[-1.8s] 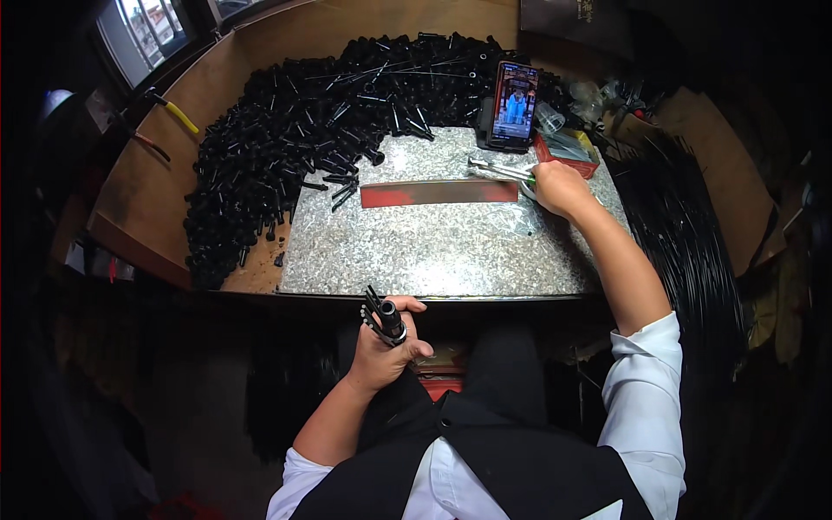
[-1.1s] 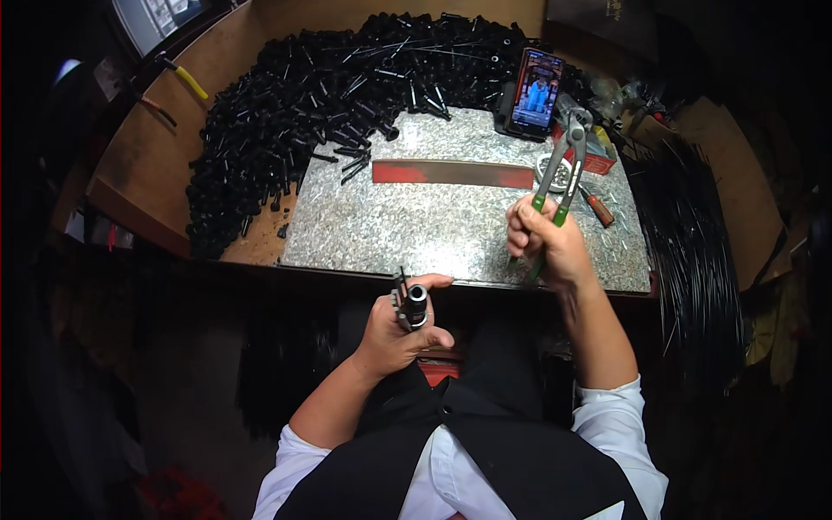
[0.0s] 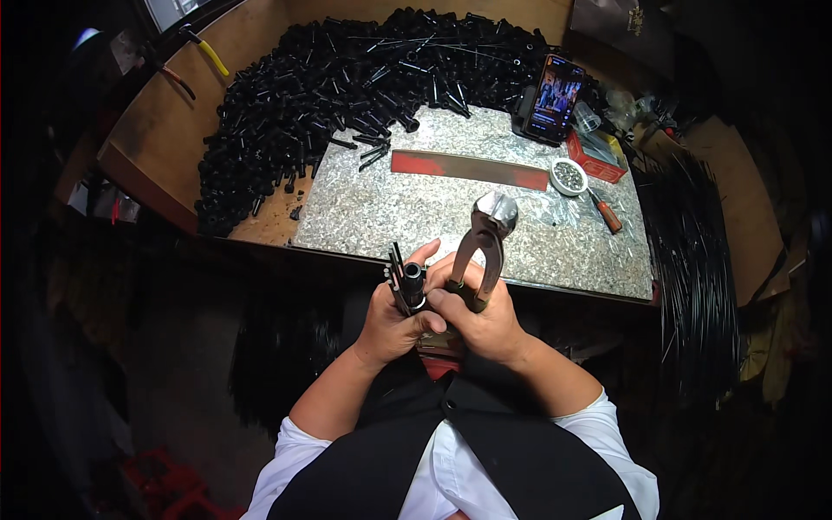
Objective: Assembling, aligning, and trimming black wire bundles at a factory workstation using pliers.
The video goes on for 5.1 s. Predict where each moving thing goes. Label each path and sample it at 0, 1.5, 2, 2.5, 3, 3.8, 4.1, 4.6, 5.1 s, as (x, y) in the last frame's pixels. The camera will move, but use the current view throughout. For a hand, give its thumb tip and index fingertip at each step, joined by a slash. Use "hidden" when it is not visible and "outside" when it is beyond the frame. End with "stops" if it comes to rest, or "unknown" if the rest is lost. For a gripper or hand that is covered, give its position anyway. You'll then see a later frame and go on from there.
green-handled end-cutting pliers: (482, 247) (487, 251) (477, 258) (468, 258) (477, 261) (494, 262) (493, 258) (482, 272) (488, 279)
bundle of black wire ribs: (406, 283) (403, 282) (391, 284) (382, 284) (387, 286) (396, 279) (398, 280) (398, 283) (396, 287)
left hand: (439, 329)/(434, 255) (433, 326)/(421, 243) (424, 323)/(426, 257) (418, 322)/(415, 247) (425, 322)/(417, 248) (426, 322)/(431, 266) stops
right hand: (435, 294)/(435, 290) (432, 296)/(427, 293) (425, 297)/(418, 295) (419, 300)/(414, 296) (422, 299)/(419, 297) (427, 298)/(423, 293) (427, 295)/(424, 292) (427, 300)/(422, 295) (424, 305)/(423, 301)

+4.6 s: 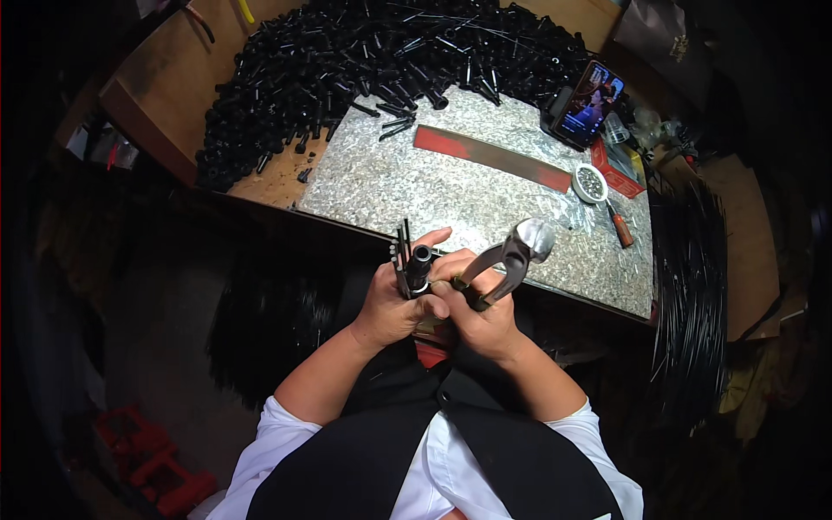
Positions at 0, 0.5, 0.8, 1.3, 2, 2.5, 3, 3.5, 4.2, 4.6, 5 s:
green-handled end-cutting pliers: (502, 266) (510, 275) (483, 268) (440, 288) (468, 295) (473, 297) (486, 308) (500, 323) (492, 323) (529, 241) (557, 246)
bundle of black wire ribs: (411, 265) (408, 269) (399, 269) (352, 258) (386, 265) (396, 265) (378, 267) (395, 284) (394, 283) (306, 233) (379, 254)
left hand: (439, 315)/(448, 253) (440, 315)/(443, 252) (441, 318)/(438, 238) (398, 310)/(412, 240) (432, 321)/(441, 263) (450, 320)/(443, 261) (426, 326)/(433, 264) (446, 342)/(441, 295) (447, 324)/(441, 297) (229, 220)/(330, 188) (244, 192)/(317, 178)
right hand: (440, 287)/(435, 282) (435, 292)/(434, 288) (429, 290)/(427, 282) (465, 322)/(452, 268) (500, 303)/(482, 266) (517, 309)/(490, 268) (516, 321)/(493, 281) (530, 335)/(504, 294) (517, 338)/(494, 295) (526, 276)/(541, 224) (443, 364)/(440, 308)

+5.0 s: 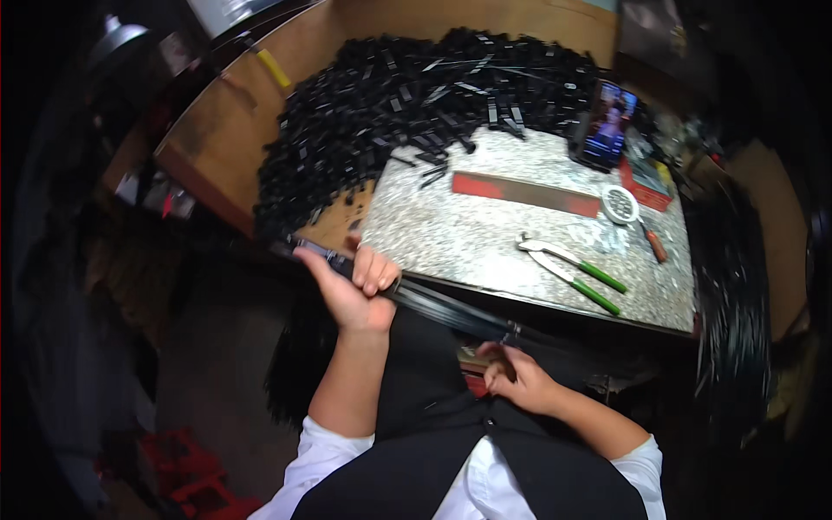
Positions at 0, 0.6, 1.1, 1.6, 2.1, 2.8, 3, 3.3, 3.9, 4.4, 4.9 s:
bundle of black wire ribs: (416, 298) (526, 326) (466, 339) (512, 361) (499, 333) (507, 275) (521, 271) (508, 268) (525, 268) (510, 270) (506, 268)
round black plastic hub: hidden hidden hidden hidden hidden hidden hidden hidden hidden (446, 181) (488, 209)
left hand: (292, 251)/(355, 236) (477, 334)/(486, 305) (465, 262)/(453, 233) (497, 340)/(488, 322) (484, 286)/(481, 280) (407, 195)/(409, 182) (304, 213)/(303, 214) (293, 234)/(296, 235) (301, 235)/(298, 227) (432, 193)/(438, 166) (474, 221)/(486, 189)
right hand: (484, 393)/(480, 342) (494, 347)/(506, 338) (460, 386)/(476, 371) (487, 366)/(488, 340) (482, 328)/(518, 311) (503, 269)/(503, 249) (512, 262)/(511, 243) (502, 262)/(513, 257) (521, 257)/(525, 249) (503, 257)/(505, 249) (503, 257)/(502, 244)

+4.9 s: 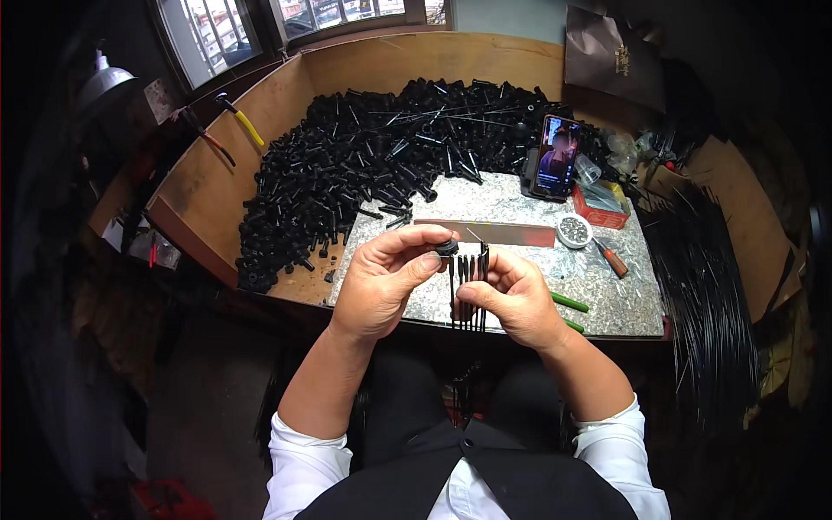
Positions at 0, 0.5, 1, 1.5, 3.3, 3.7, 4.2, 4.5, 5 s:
bundle of black wire ribs: (468, 299) (463, 304) (456, 311) (456, 324) (406, 304) (398, 308) (403, 312) (402, 317) (397, 323)
round black plastic hub: (446, 248) (448, 259) (449, 270) (457, 284) (405, 293) (396, 297) (399, 302) (398, 308) (395, 314)
left hand: (434, 260)/(442, 232) (443, 274)/(451, 242) (437, 288)/(450, 259) (437, 293)/(456, 262) (435, 297)/(414, 279) (418, 296)/(402, 282) (424, 300)/(403, 287) (418, 307)/(403, 299) (418, 309)/(403, 304)
right hand: (464, 289)/(463, 278) (454, 296)/(453, 286) (455, 301)/(448, 302) (455, 319)/(452, 324) (419, 314)/(425, 306) (420, 334)/(435, 317) (424, 343)/(439, 331) (422, 347)/(434, 337) (420, 347)/(424, 335)

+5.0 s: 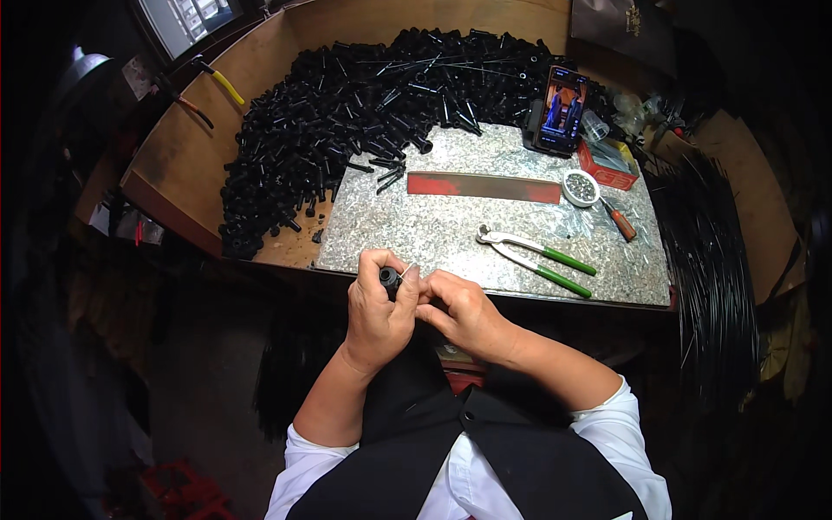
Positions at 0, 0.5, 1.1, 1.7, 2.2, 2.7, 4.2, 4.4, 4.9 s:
green-handled end-cutting pliers: (536, 260) (536, 260) (529, 254) (509, 270) (507, 264) (503, 291) (494, 366) (494, 344) (494, 342)
bundle of black wire ribs: (391, 286) (368, 275) (395, 285) (410, 295) (416, 295) (413, 298) (420, 331) (427, 322) (430, 329)
round black plastic hub: (389, 277) (366, 266) (392, 277) (409, 286) (413, 288) (410, 294) (417, 328) (424, 318) (427, 324)
left hand: (415, 270)/(397, 265) (392, 260)/(379, 257) (423, 270)/(413, 275) (463, 306)/(419, 273) (467, 299)/(425, 258) (469, 306)/(437, 279) (449, 381)/(450, 330) (466, 371)/(456, 324) (463, 381)/(459, 305)
right hand: (418, 312)/(421, 298) (495, 282)/(504, 266) (532, 272)/(547, 260) (529, 282)/(550, 273) (518, 270)/(526, 249) (520, 296)/(543, 287) (519, 399)/(519, 394) (521, 374)/(513, 333) (537, 360)/(503, 324)

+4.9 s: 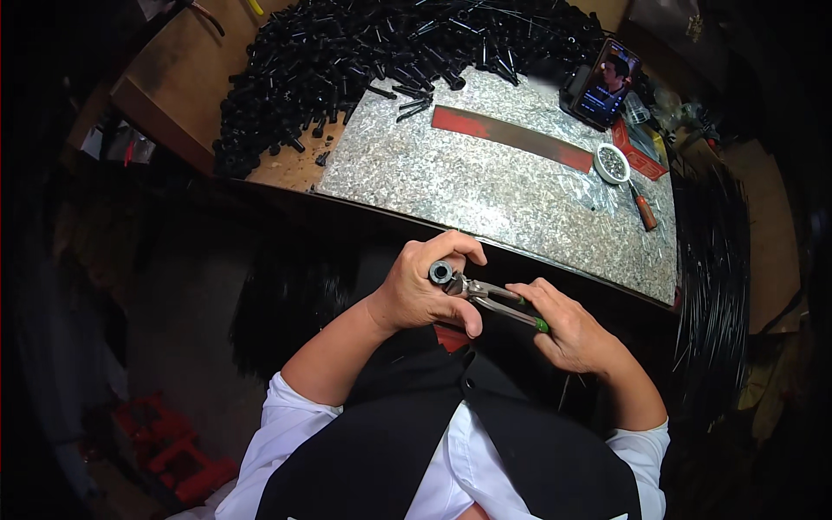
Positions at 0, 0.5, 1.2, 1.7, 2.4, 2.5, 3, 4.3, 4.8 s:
green-handled end-cutting pliers: (504, 303) (501, 301) (596, 183) (590, 142) (606, 124) (601, 124) (480, 306) (505, 263) (509, 293)
bundle of black wire ribs: (443, 277) (443, 272) (421, 260) (425, 264) (428, 261) (428, 264) (450, 274) (445, 276) (441, 275)
round black plastic hub: (441, 272) (441, 268) (419, 254) (423, 260) (427, 256) (428, 258) (449, 270) (444, 272) (440, 271)
left hand: (475, 344)/(478, 255) (481, 326)/(473, 252) (476, 297)/(452, 227) (482, 305)/(456, 226) (487, 299)/(458, 223) (488, 301)/(458, 224) (500, 293)/(475, 235) (503, 324)/(472, 233) (496, 325)/(469, 233)
right hand: (544, 331)/(517, 286) (520, 328)/(519, 302) (613, 210)/(617, 203) (609, 165)/(613, 161) (616, 155)/(620, 152) (600, 155)/(601, 162) (477, 290)/(481, 273) (467, 289)/(473, 267) (465, 295)/(470, 279)

